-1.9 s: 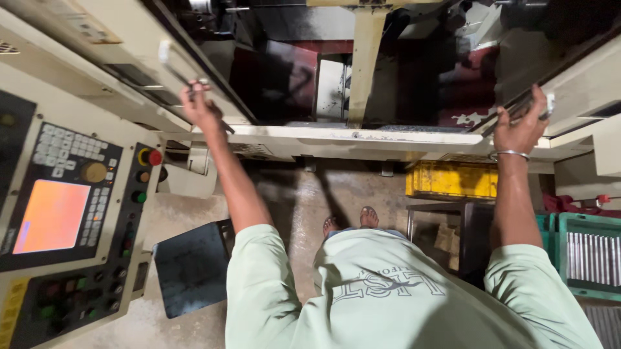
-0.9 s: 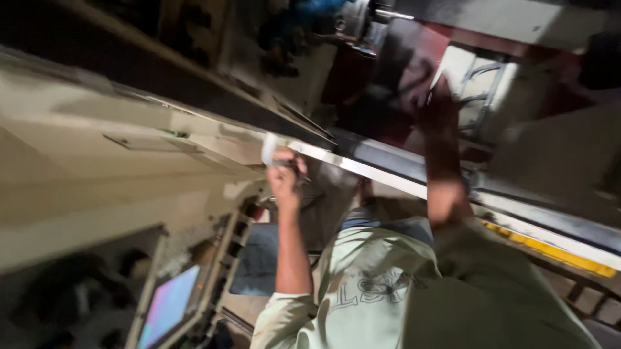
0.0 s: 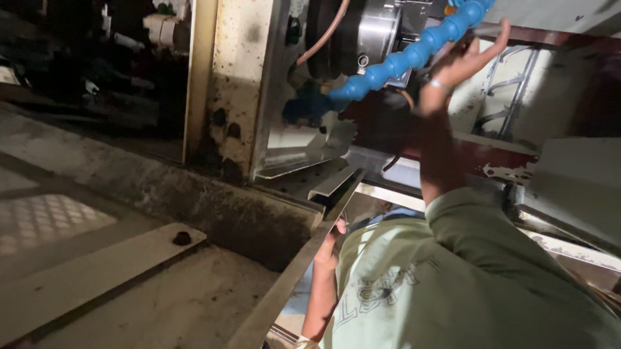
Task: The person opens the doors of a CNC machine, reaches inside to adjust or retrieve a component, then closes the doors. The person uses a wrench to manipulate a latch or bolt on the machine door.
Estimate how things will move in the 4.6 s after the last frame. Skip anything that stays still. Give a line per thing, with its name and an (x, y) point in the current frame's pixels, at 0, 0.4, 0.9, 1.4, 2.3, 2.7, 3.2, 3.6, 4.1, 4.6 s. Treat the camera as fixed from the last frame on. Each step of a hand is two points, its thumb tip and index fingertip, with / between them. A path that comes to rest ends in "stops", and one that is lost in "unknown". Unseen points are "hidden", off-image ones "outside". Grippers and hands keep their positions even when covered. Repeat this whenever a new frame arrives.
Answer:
cream sliding machine door: (194, 281) (196, 279) (190, 267) (188, 255) (190, 128) stops
shiny steel rod: hidden hidden hidden (432, 37) (419, 22) stops
shiny steel rod: hidden hidden (345, 231) (342, 227) (387, 203) (488, 252) outside outside outside hidden
shiny steel rod: hidden hidden hidden hidden hidden hidden hidden outside outside (592, 201)
left hand: (328, 238)/(341, 225) (329, 233)/(342, 220) (329, 231)/(341, 212) (328, 227)/(338, 206) (398, 198)/(386, 188) (506, 239)/(502, 232) outside outside outside (595, 199)/(581, 190)
right hand: (461, 26)/(504, 17) (448, 52)/(449, 30) (439, 49)/(447, 28) (437, 46)/(447, 25) (476, 104)/(473, 111) (552, 309)/(545, 284) outside outside outside unknown

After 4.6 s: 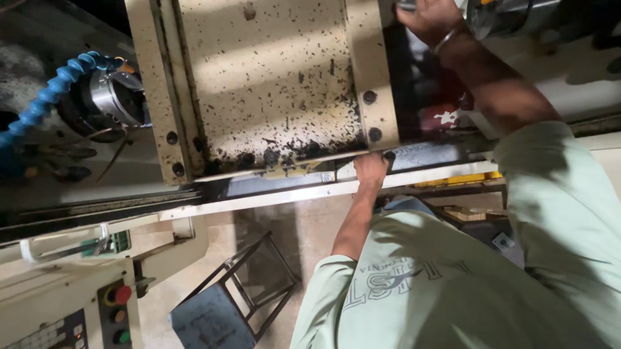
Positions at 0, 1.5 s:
left hand: (387, 155)/(380, 153) (392, 150)/(388, 142)

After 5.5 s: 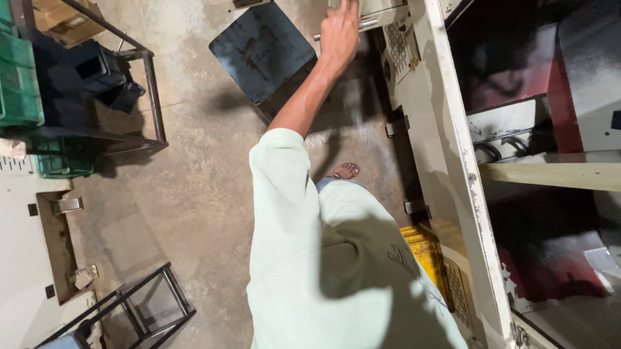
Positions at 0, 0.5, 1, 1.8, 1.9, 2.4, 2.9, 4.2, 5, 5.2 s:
cream sliding machine door: hidden hidden outside (519, 49) (516, 60) outside stops
cream sliding machine door: (534, 337) outside outside outside outside outside outside outside hidden hidden
shiny steel rod: hidden hidden hidden (522, 232) (515, 233) (422, 257) (415, 330) (324, 302) (355, 312) (350, 314)
shiny steel rod: (344, 29) (417, 19) outside (542, 183) (538, 186) (403, 208) (416, 318) (324, 294) (354, 299) (350, 300)
small U-shaped metal gauge: hidden hidden hidden outside outside outside outside (432, 323) (359, 296) (353, 296)
left hand: (354, 14)/outside (410, 10)/outside outside (562, 191)/(568, 192) (556, 193)/(570, 194) (421, 217)/(416, 220) (406, 241)/(402, 243) (434, 320)/(441, 320) (375, 307)/(372, 306) (364, 304)/(367, 302)

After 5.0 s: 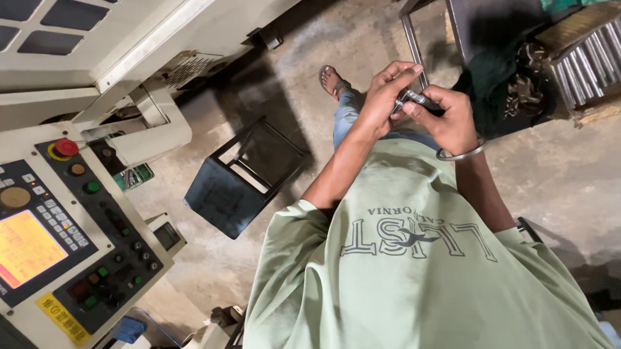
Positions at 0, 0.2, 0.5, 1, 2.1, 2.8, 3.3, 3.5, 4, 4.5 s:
shiny steel rod: (419, 101) (422, 107) (431, 113) (431, 109) (424, 112) (427, 103) (426, 107) (433, 103) (442, 118) (451, 93)
shiny steel rod: (402, 105) (405, 111) (410, 114) (413, 112) hidden hidden (410, 105) (409, 101) (413, 119) (422, 97)
small U-shaped metal gauge: (398, 100) (402, 105) (398, 95) (410, 101) (403, 103) (409, 98) (397, 78) (407, 85) (403, 79) (422, 83)
left hand: (415, 70)/(418, 71) (415, 83)/(416, 77) (410, 65)/(410, 63) (427, 78)/(425, 70) (414, 68)/(412, 59) (424, 74)/(425, 64) (409, 49)/(410, 44) (421, 56)/(422, 47) (415, 57)/(413, 36) (442, 57)/(445, 38)
right hand: (407, 105)/(413, 108) (406, 112)/(418, 111) (414, 116)/(428, 122) (414, 107)/(431, 112) (409, 115)/(422, 117) (408, 105)/(418, 110) (412, 113)/(412, 113) (411, 104)/(405, 110) (419, 117)/(421, 112) (427, 92)/(432, 92)

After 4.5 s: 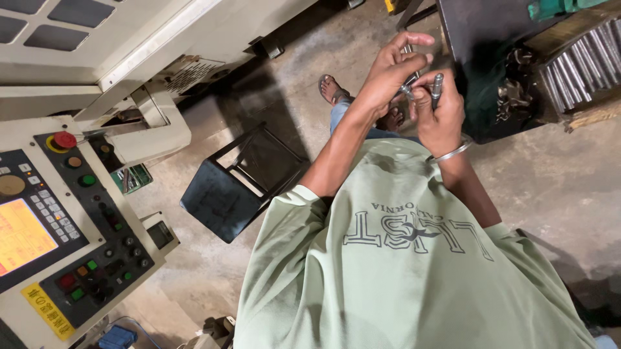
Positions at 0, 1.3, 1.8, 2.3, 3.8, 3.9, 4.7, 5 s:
shiny steel rod: (437, 89) outside hidden hidden hidden hidden hidden hidden
shiny steel rod: (409, 93) outside hidden hidden hidden hidden hidden hidden
small U-shaped metal gauge: (409, 80) outside outside hidden outside stops
dark green and patterned rag: (500, 92) (500, 92) (500, 92) (500, 92) (511, 119) (508, 118) (454, 77) (421, 66)
left hand: (429, 57)/(431, 38) outside outside outside outside outside (467, 50)/(469, 59) (441, 21)/(459, 29)
right hand: (414, 88)/(419, 89) outside unknown

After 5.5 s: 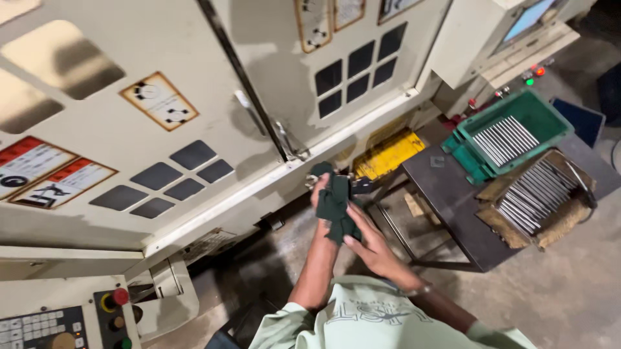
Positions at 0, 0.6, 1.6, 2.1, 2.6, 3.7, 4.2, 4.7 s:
cream sliding machine door: (136, 126) (136, 126) (136, 126) (136, 126) (136, 126) (138, 140) (131, 147) (133, 148)
dark green and patterned rag: (335, 202) (368, 220) (483, 212) (457, 204) (457, 204) (457, 204) (457, 204) hidden
left hand: (327, 174)/(334, 169) (376, 236)/(375, 208) (328, 200)/(325, 198) (317, 205)/(315, 203) (293, 225)/(293, 221) (258, 106)/(255, 116) (257, 111)/(253, 118) (256, 111)/(256, 122)
right hand: (349, 237)/(353, 204) (393, 210)/(378, 209) (428, 206)/(459, 202) (399, 181)/(419, 173) (333, 176)/(329, 168) (253, 130)/(257, 127) stops

